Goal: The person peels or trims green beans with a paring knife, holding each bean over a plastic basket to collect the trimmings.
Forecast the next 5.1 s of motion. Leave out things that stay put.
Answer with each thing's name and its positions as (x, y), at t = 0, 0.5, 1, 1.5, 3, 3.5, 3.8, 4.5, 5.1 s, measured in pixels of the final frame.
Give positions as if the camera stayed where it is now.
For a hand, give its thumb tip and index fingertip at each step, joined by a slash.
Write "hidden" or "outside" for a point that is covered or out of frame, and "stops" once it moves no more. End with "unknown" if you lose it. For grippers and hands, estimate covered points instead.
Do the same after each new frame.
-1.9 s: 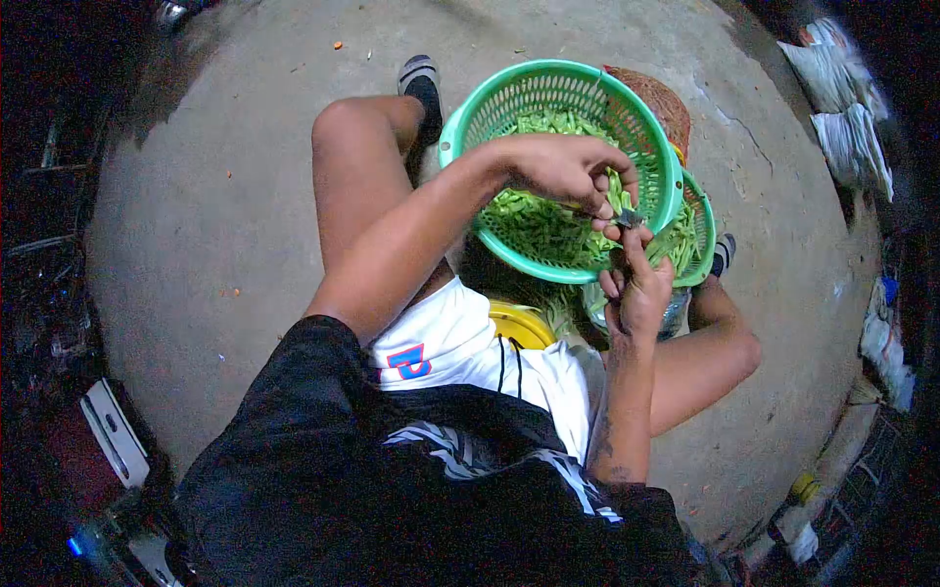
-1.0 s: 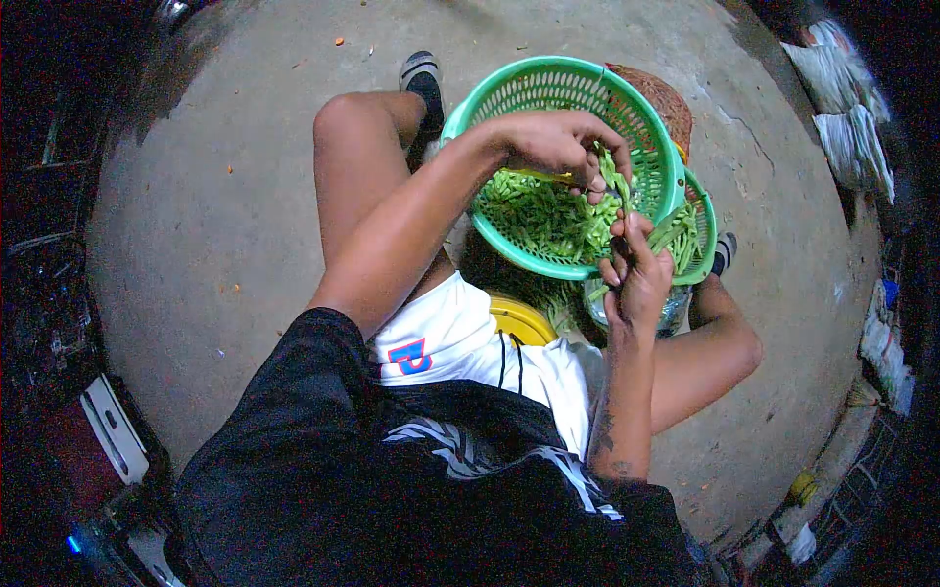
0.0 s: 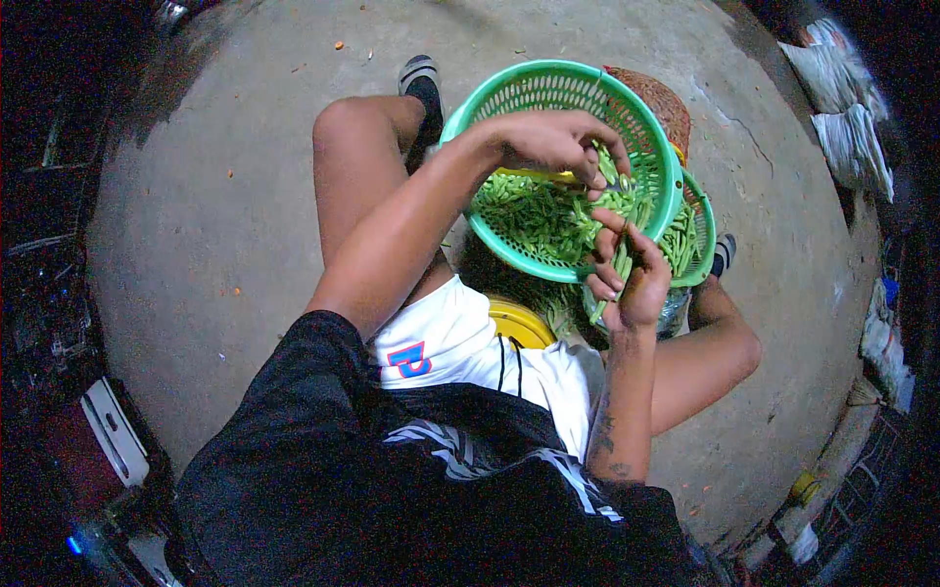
yellow-handled knife: (567, 178) (560, 158) (547, 152) (558, 174) (562, 177) (573, 199) (554, 161) (566, 194) (554, 167)
first handful of green beans: (620, 260) (621, 221) (632, 230) (631, 227) (625, 227) (622, 233) (621, 226) (621, 238) (622, 242)
left hand: (596, 187)/(623, 178) (602, 166)/(617, 156) (588, 160)/(602, 147) (605, 188)/(624, 171) (603, 188)/(621, 171) (606, 216)/(627, 202) (593, 172)/(610, 161) (599, 215)/(623, 202) (589, 176)/(607, 166)
right hand: (639, 227)/(602, 211) (640, 227)/(619, 220) (645, 243)/(633, 240) (641, 235)/(631, 240) (636, 223)/(628, 225) (637, 229)/(627, 230) (634, 231)/(624, 229) stops

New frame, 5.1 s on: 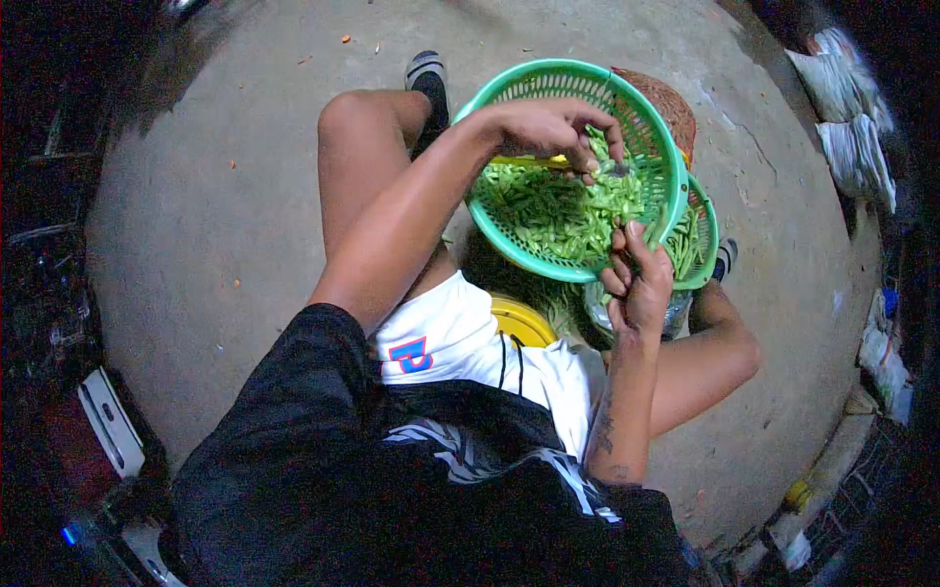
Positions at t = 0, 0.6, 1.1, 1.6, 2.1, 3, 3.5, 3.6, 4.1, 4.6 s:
yellow-handled knife: (561, 164) (573, 155) (573, 148) (560, 139) (571, 170) (583, 191) (571, 175) (563, 165) (580, 193) (570, 169)
first handful of green beans: (627, 241) (625, 230) (621, 221) (636, 236) (637, 239) (638, 242) (636, 240) (638, 241) (634, 246) (632, 251)
left hand: (595, 175)/(613, 165) (611, 170)/(628, 160) (616, 160)/(626, 147) (599, 159)/(611, 144) (602, 186)/(625, 175) (611, 208)/(636, 188) (603, 200)/(622, 185) (598, 185)/(617, 169) (607, 212)/(631, 191) (608, 182)/(624, 169)
right hand: (638, 225)/(630, 221) (645, 229)/(609, 226) (639, 226)/(621, 220) (652, 248)/(635, 249) (653, 243)/(633, 243) (655, 241)/(635, 242) (652, 239)/(631, 236) (652, 240)/(633, 236) (647, 235)/(627, 234) (646, 234)/(629, 232)

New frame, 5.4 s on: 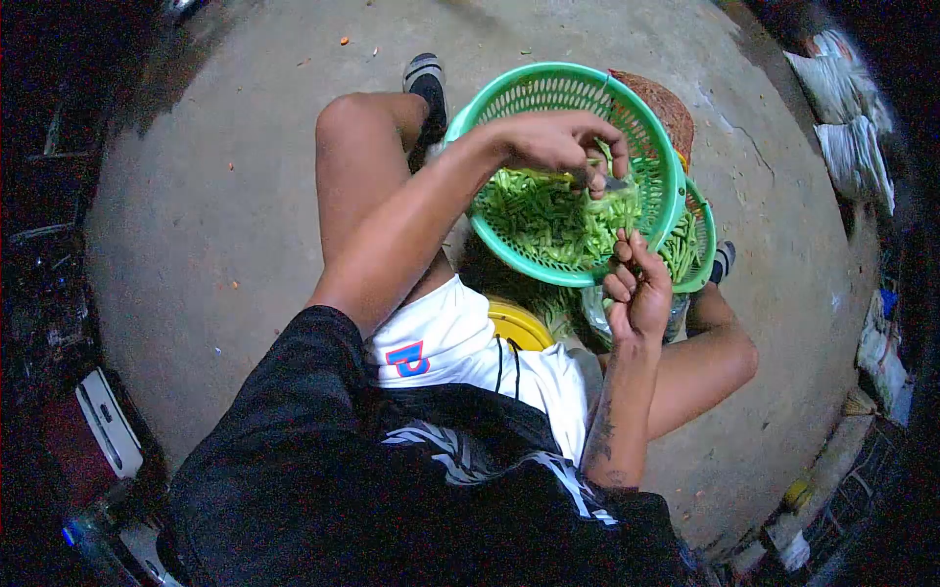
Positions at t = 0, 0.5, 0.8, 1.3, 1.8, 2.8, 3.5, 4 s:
yellow-handled knife: (564, 176) (564, 181) (573, 195) (567, 182) (570, 184) (576, 189) (569, 185) (573, 192)
first handful of green beans: (627, 255) (623, 254) (622, 258) (611, 251) (621, 238) stops
left hand: (605, 198)/(622, 184) (595, 201)/(616, 191) (600, 223)/(622, 214) (598, 198)/(623, 185) (599, 200)/(617, 188) (602, 201)/(621, 188) (603, 205)/(621, 183) (599, 212)/(621, 196)
right hand: (638, 237)/(625, 231) (633, 236)/(623, 230) (629, 239)/(626, 225) (626, 226)/(613, 210) (628, 242)/(612, 235) stops

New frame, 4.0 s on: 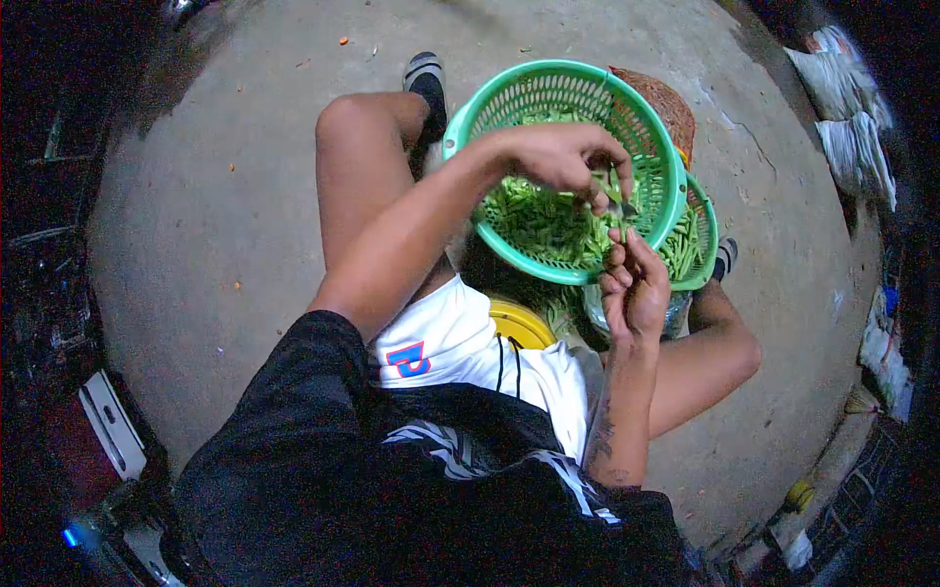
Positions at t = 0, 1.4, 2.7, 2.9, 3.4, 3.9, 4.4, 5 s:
yellow-handled knife: (574, 191) (578, 203) (540, 122) (534, 113) (541, 129) (532, 123) (535, 123) (542, 124)
left hand: (601, 211)/(622, 195) (601, 225)/(628, 212) (565, 169)/(578, 155) (569, 154)/(598, 136) (582, 166)/(599, 158) (559, 165)/(598, 148) stops
right hand: (638, 233)/(618, 231) (639, 237)/(622, 232) (724, 207)/(727, 201) (660, 245)/(670, 204) (639, 236)/(654, 227) (662, 238)/(671, 228) (675, 226)/(684, 222) (635, 225)/(648, 221)

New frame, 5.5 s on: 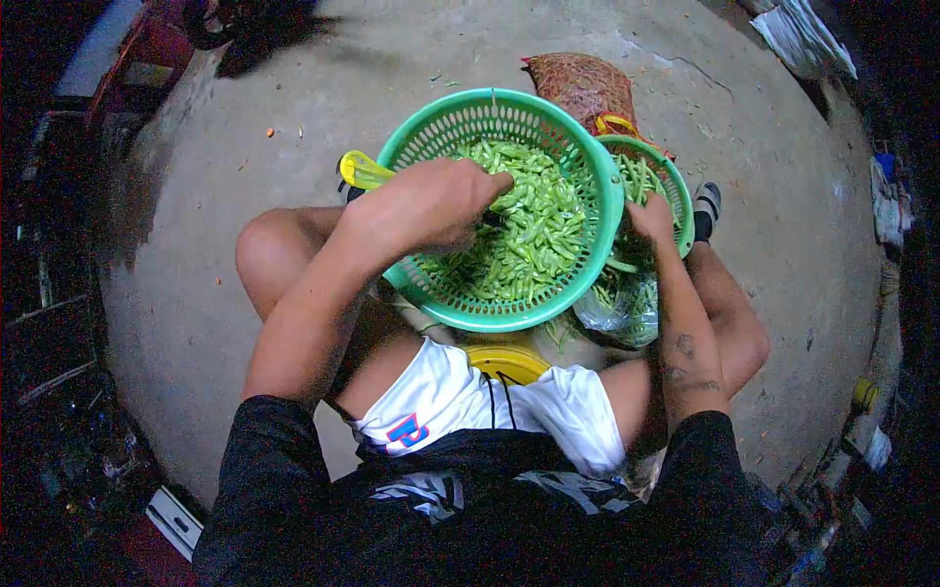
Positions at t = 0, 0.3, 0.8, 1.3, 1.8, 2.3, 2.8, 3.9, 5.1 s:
yellow-handled knife: (420, 197) (421, 196) (435, 198) (462, 192) (466, 239) (424, 211) (418, 194) (482, 216) (482, 220)
second handful of green beans: (642, 197) (668, 196) (679, 187) (624, 192) (605, 195) (639, 202) (593, 220) (577, 275) (578, 285)
left hand: (457, 227)/(494, 186) (464, 217)/(486, 191) (472, 219)/(504, 197) (503, 184)/(510, 160) (507, 234)/(522, 216) (467, 218)/(480, 196) (450, 214)/(474, 195) (518, 209)/(528, 189) (518, 221)/(530, 201)
right hand: (624, 206)/(639, 202) (648, 197)/(654, 194) (673, 166)/(667, 166) (610, 208)/(587, 199) (625, 177)/(597, 159) (661, 178)/(650, 170) (574, 210)/(568, 220) (580, 260)/(561, 257) (582, 269)/(564, 267)

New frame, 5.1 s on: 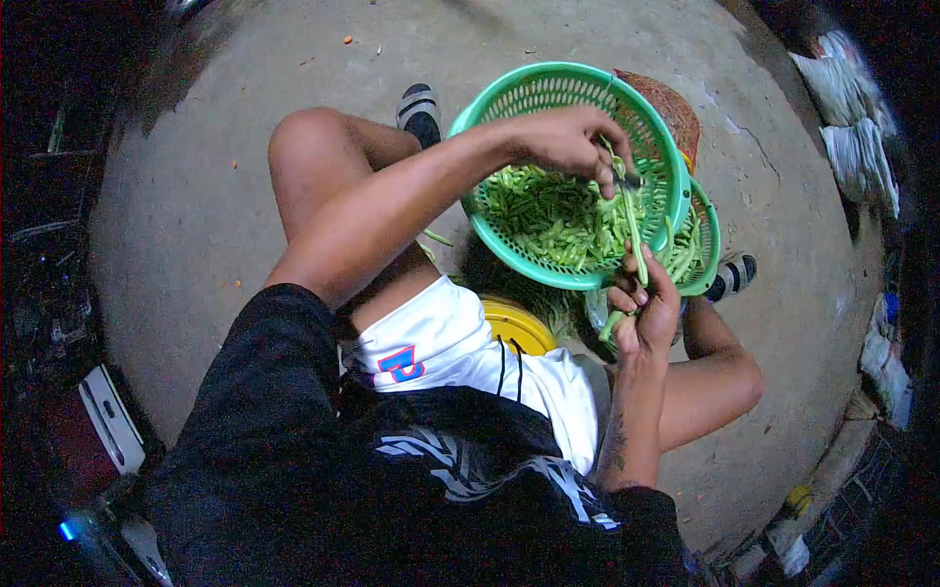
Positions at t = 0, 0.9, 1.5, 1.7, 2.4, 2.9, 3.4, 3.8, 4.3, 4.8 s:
yellow-handled knife: (573, 170) (557, 142) (573, 176) (568, 163) (579, 186) (570, 175) (560, 156) (573, 190) (574, 185) (562, 155)
left hand: (609, 183)/(622, 172) (596, 145)/(611, 134) (610, 186)/(629, 174) (602, 177)/(623, 167) (610, 198)/(633, 190) (606, 191)/(633, 187) (599, 173)/(621, 168) (618, 200)/(631, 193) (605, 199)/(628, 179) (591, 167)/(608, 150)

